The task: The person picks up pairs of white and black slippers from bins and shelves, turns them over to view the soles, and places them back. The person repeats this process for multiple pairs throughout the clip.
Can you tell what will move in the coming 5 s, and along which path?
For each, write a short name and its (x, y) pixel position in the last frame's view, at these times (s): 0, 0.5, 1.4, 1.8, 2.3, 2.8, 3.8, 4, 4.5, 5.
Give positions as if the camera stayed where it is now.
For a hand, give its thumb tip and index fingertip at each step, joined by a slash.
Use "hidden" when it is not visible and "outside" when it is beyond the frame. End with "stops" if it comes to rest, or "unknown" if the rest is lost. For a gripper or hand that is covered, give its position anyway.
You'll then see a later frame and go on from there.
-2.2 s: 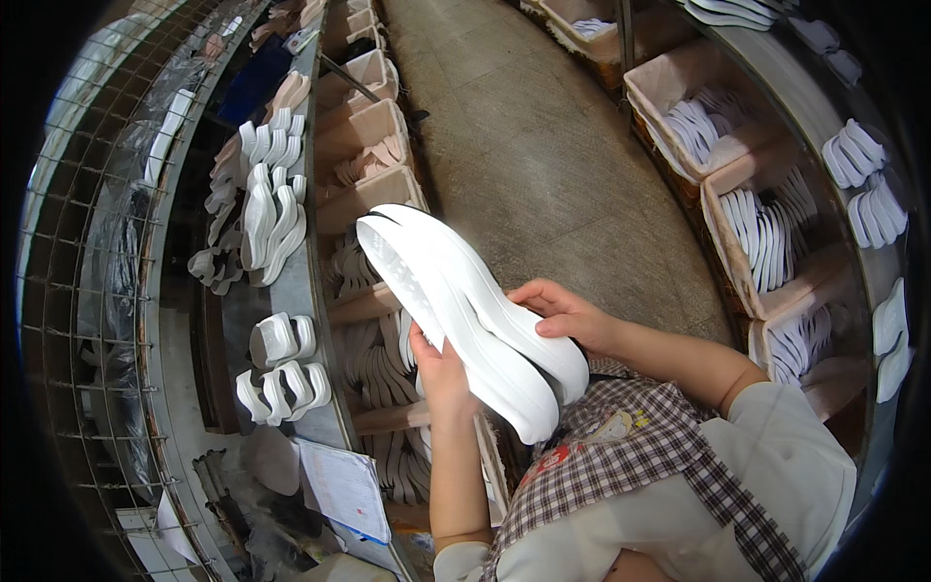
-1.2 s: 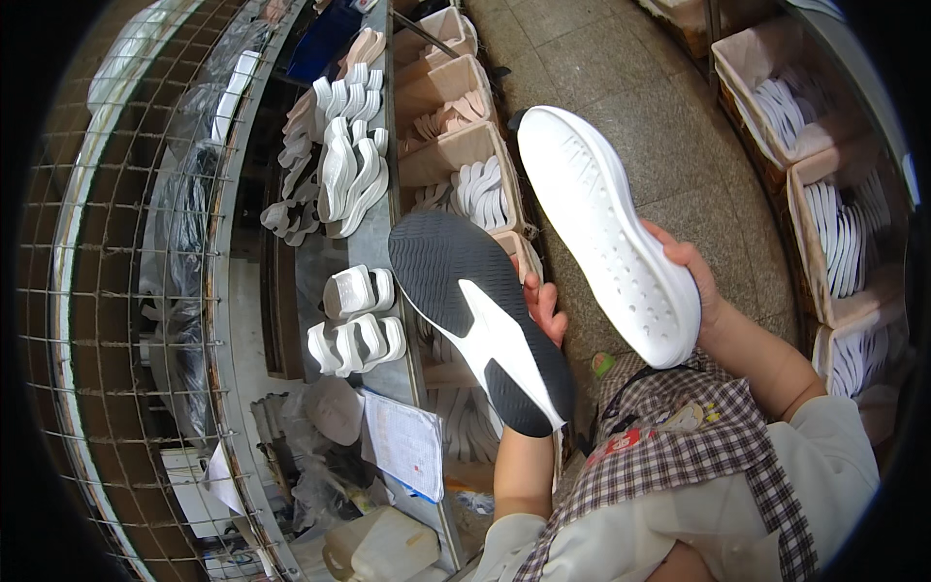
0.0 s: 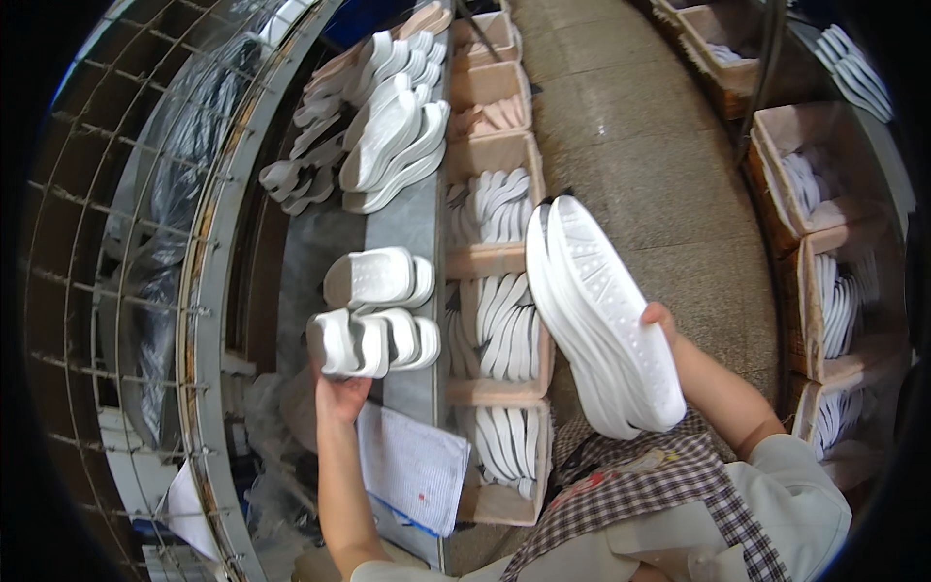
white shoe sole with black tread: (572, 327) (558, 349) (636, 383) (640, 370) (649, 374) (680, 393) (438, 486) (459, 470) stops
white shoe sole with black tread: (618, 310) (606, 343) (681, 376) (684, 366) (690, 365) (715, 377) (459, 475) (474, 471) stops
stack of three white and black soles: (364, 342) (364, 334) (357, 320) (349, 323) (362, 389) (543, 443) (421, 473) (449, 458) (449, 466) (444, 465)
left hand: (318, 348)/(344, 339) (313, 332)/(344, 324) (311, 321)/(338, 304) (313, 322)/(330, 304) (333, 401)/(345, 373) (507, 467)/(522, 424) (434, 489)/(399, 473) (464, 473)/(427, 464) (465, 481)/(426, 471) (486, 501)/(461, 497)
right hand: (644, 317)/(584, 305) (635, 368)/(580, 343) (706, 396)/(660, 375) (711, 373)/(666, 357) (719, 371)/(671, 353) (741, 381)/(693, 376) (461, 490)/(463, 464) (487, 489)/(486, 480) (534, 533)/(534, 532) (637, 472)/(637, 468)

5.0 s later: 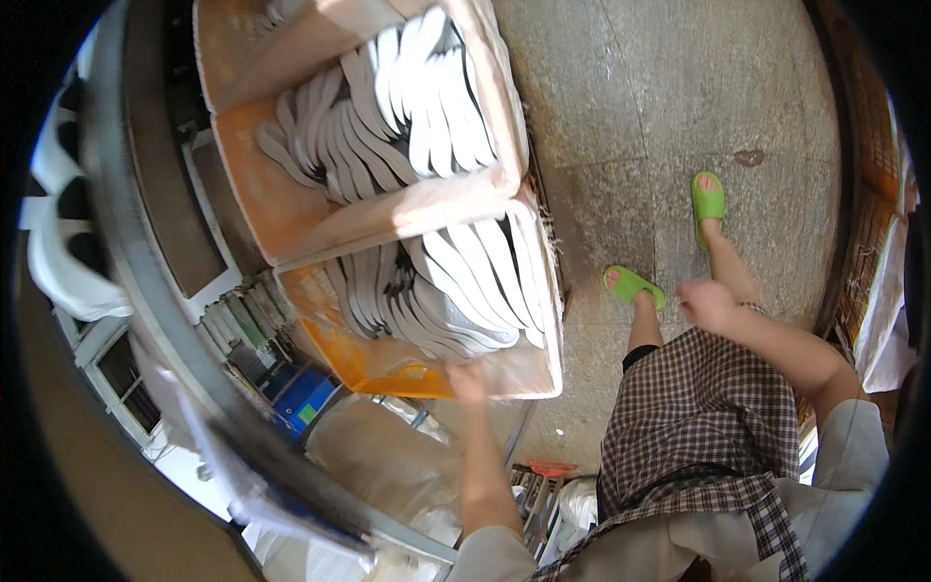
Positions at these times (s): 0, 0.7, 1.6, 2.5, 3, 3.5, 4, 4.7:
left hand: (480, 358)/(449, 356) (652, 534)/(638, 481) unknown
right hand: (687, 307)/(686, 300) (857, 275)/(854, 271) unknown

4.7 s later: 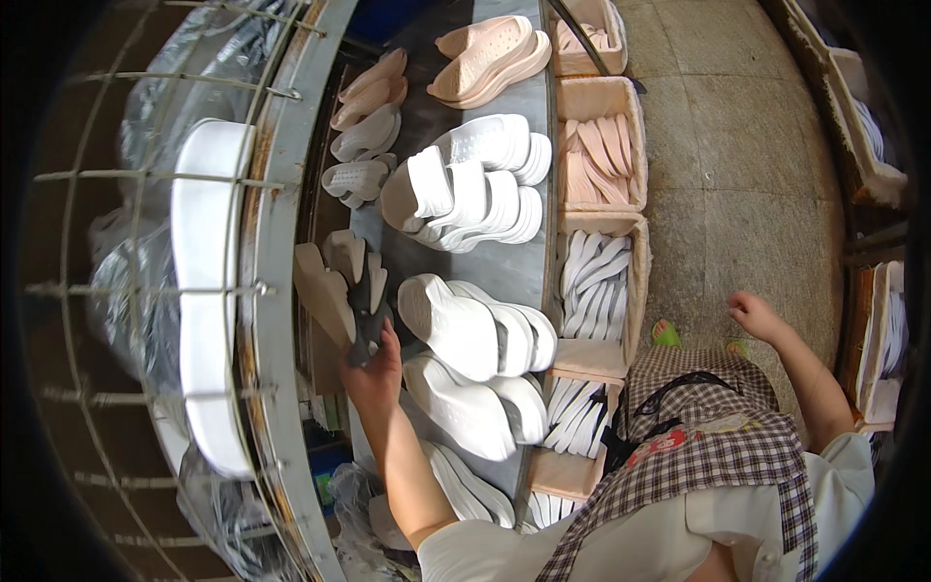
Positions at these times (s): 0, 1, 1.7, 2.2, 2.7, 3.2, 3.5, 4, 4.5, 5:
pair of stacked white and black soles: (335, 291) (706, 372) (681, 386) (695, 392) (668, 419) (673, 421) (673, 422) (669, 428) (663, 434) (671, 427)
white perforated sole with black tread: (371, 294) (747, 403) (714, 381) (729, 392) (704, 414) (713, 421) (714, 419) (710, 424) (704, 428) (713, 423)
left hand: (347, 338)/(364, 317) (695, 430)/(667, 385) (660, 383)/(663, 363) (685, 400)/(663, 370) (648, 417)/(634, 393) (653, 410)/(660, 400) (654, 413)/(672, 405) (649, 414)/(672, 407) (644, 417)/(668, 409) (652, 414)/(673, 406)
right hand: (733, 316)/(732, 304) (768, 353)/(707, 346) (725, 363)/(695, 375) (734, 375)/(708, 380) (709, 391)/(686, 404) (711, 388)/(686, 408) (715, 385)/(684, 406) (710, 388)/(680, 408) (708, 392)/(675, 415) (712, 386)/(680, 407)

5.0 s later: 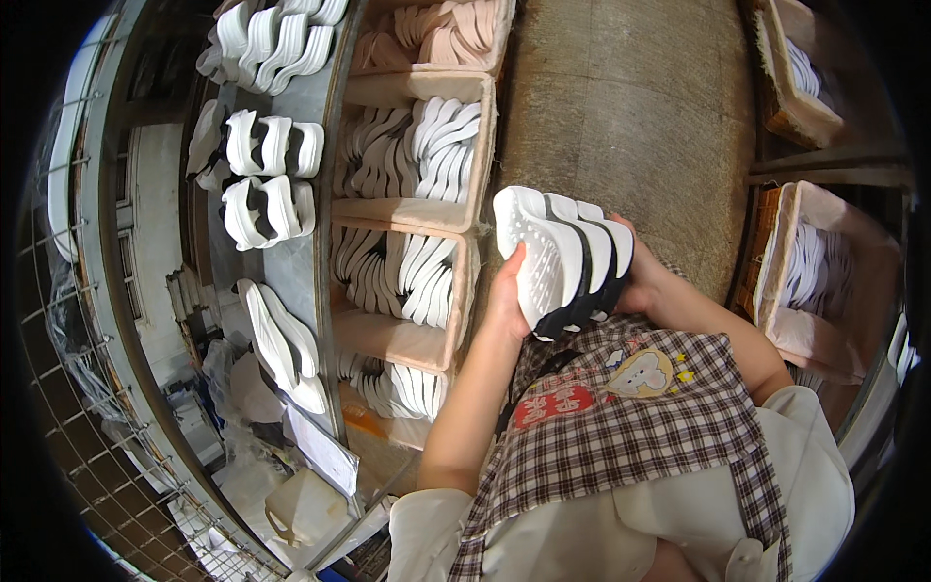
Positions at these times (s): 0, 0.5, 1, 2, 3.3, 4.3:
pair of stacked white and black soles: (550, 265) (543, 258) (524, 243) (458, 214) (425, 189) (470, 176)
white perforated sole with black tread: (611, 259) (607, 250) (582, 236) (537, 178) (497, 96) (513, 25)
left hand: (520, 241)/(553, 238) (510, 240)/(544, 231) (493, 225)/(528, 215) (422, 204)/(469, 178) (420, 239)/(392, 171) (467, 244)/(430, 176)
right hand: (607, 210)/(562, 239) (593, 201)/(553, 236) (583, 190)/(543, 228) (550, 137)/(494, 163) (543, 195)/(489, 130) (561, 187)/(508, 115)

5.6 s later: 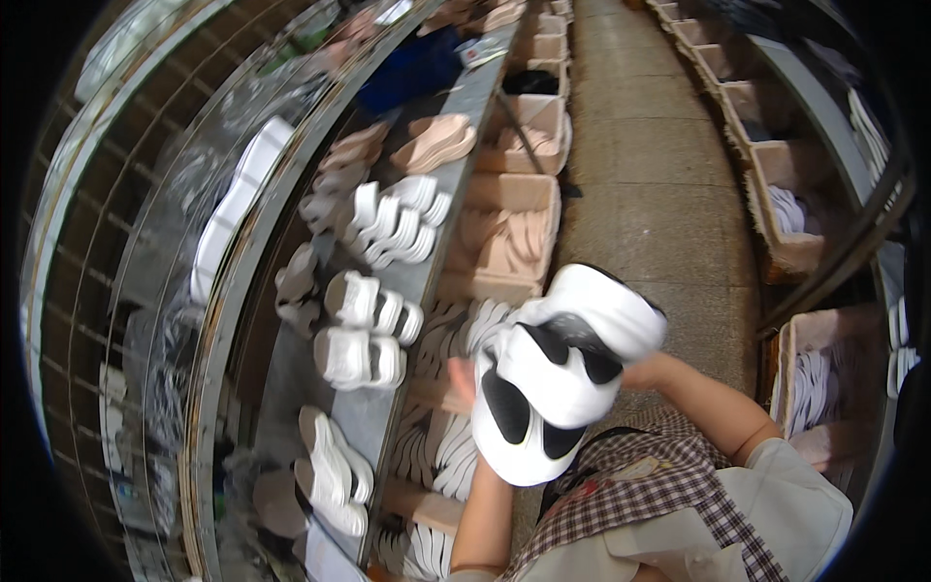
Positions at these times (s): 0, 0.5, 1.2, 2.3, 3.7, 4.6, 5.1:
pair of stacked white and black soles: (541, 396) (506, 386) (484, 386) (439, 425) (449, 413) stops
white perforated sole with black tread: (599, 310) (565, 362) (544, 353) (575, 299) (577, 282) (576, 284) (586, 306)
left hand: (510, 388)/(498, 353) (491, 375)/(505, 354) (470, 386)/(487, 360) (425, 418)/(468, 379) (437, 413)/(473, 374) (435, 410)/(475, 373) (444, 410)/(482, 377)
right hand: (588, 377)/(565, 333) (578, 366)/(563, 359) (574, 387)/(551, 349) (629, 294)/(582, 290) (636, 287)/(577, 274) (630, 288)/(575, 275) (626, 280)/(582, 274)

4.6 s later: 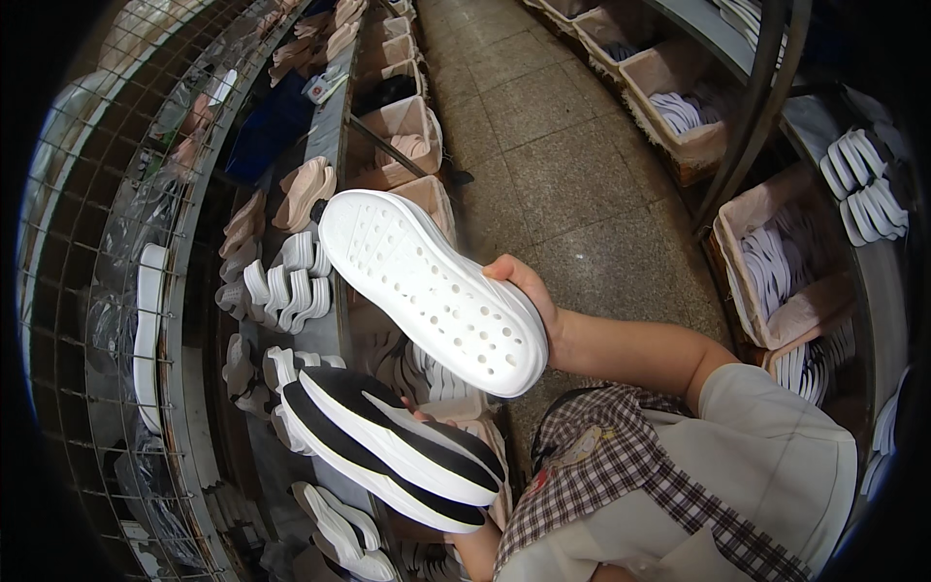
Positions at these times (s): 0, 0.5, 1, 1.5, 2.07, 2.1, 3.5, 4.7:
pair of stacked white and black soles: (393, 447) (396, 447) (401, 446) (405, 445) (405, 445) (405, 444) (409, 413) (400, 416)
white perforated sole with black tread: (432, 292) (452, 308) (458, 313) (463, 315) (446, 314) (443, 315) (418, 352) (429, 354)
left hand: (377, 449)/(397, 402) (387, 445)/(407, 403) (383, 456)/(411, 404) (388, 449)/(418, 402) (399, 440)/(415, 400) (400, 439)/(415, 401) (405, 410)/(404, 378) (403, 413)/(405, 384)
right hand: (489, 273)/(429, 284) (482, 267)/(435, 280) (486, 271)/(439, 283) (488, 271)/(441, 283) (477, 288)/(439, 302) (474, 295)/(438, 303) (473, 384)/(440, 347) (456, 367)/(423, 346)

